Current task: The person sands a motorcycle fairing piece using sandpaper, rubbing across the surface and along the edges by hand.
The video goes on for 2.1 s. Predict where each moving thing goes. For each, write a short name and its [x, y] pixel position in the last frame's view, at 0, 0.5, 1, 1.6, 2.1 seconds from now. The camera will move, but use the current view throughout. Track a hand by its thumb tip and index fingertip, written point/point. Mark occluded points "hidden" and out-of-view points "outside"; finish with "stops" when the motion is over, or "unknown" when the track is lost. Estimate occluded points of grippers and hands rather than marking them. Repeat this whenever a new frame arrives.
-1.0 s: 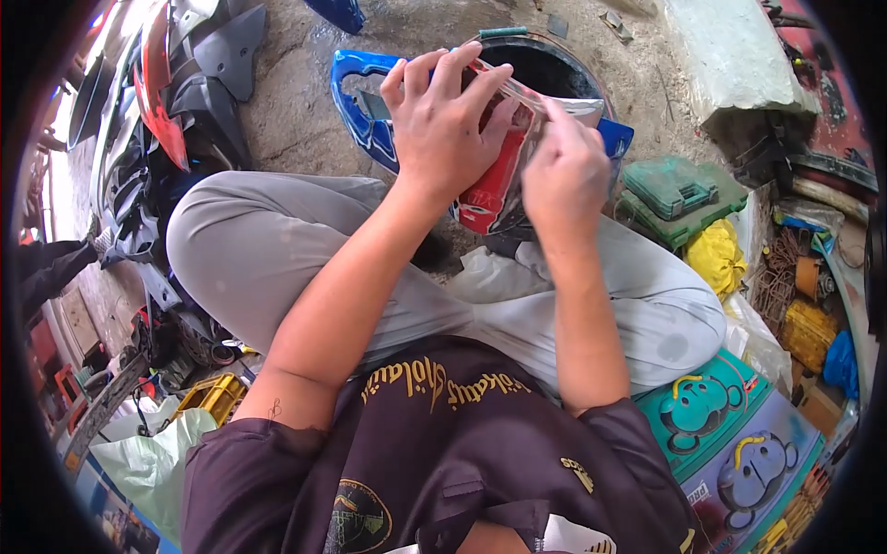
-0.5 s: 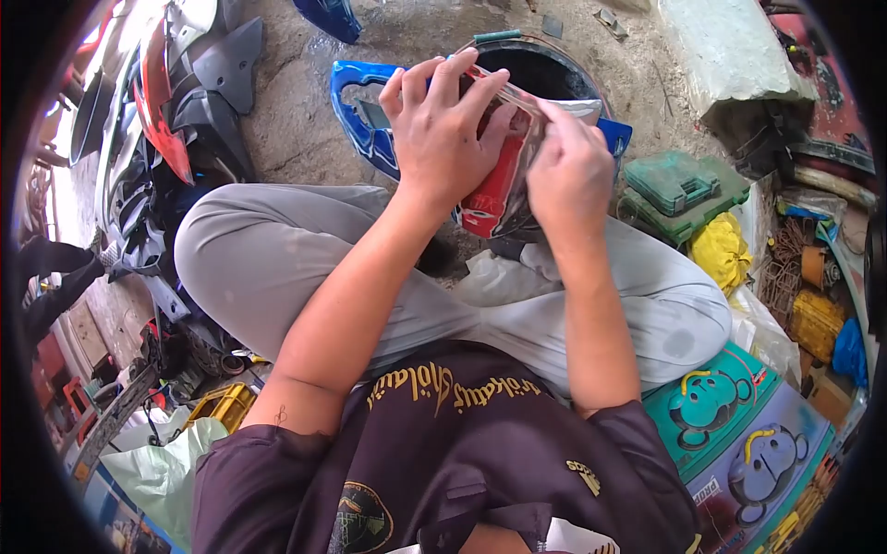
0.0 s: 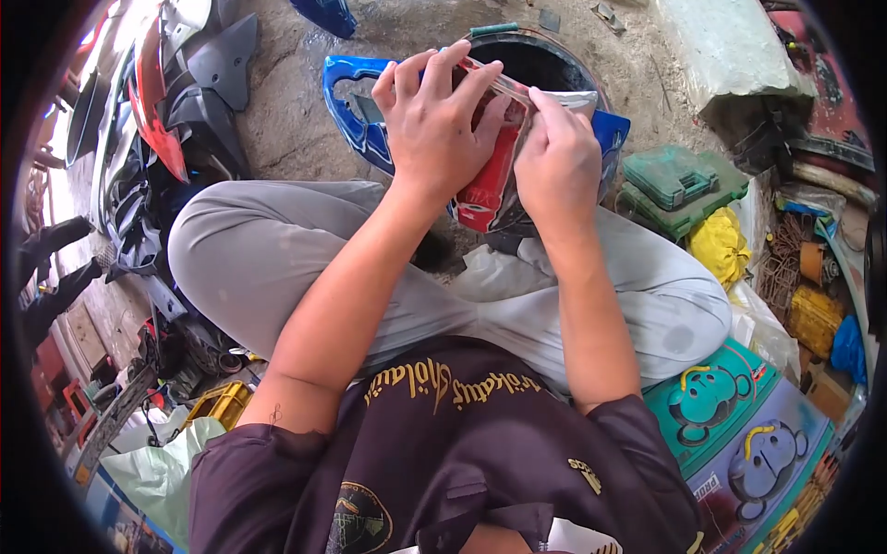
right hand: [540, 126]/[535, 92] [541, 127]/[540, 90] [543, 105]/[540, 92] [539, 110]/[534, 96] [542, 101]/[538, 91]

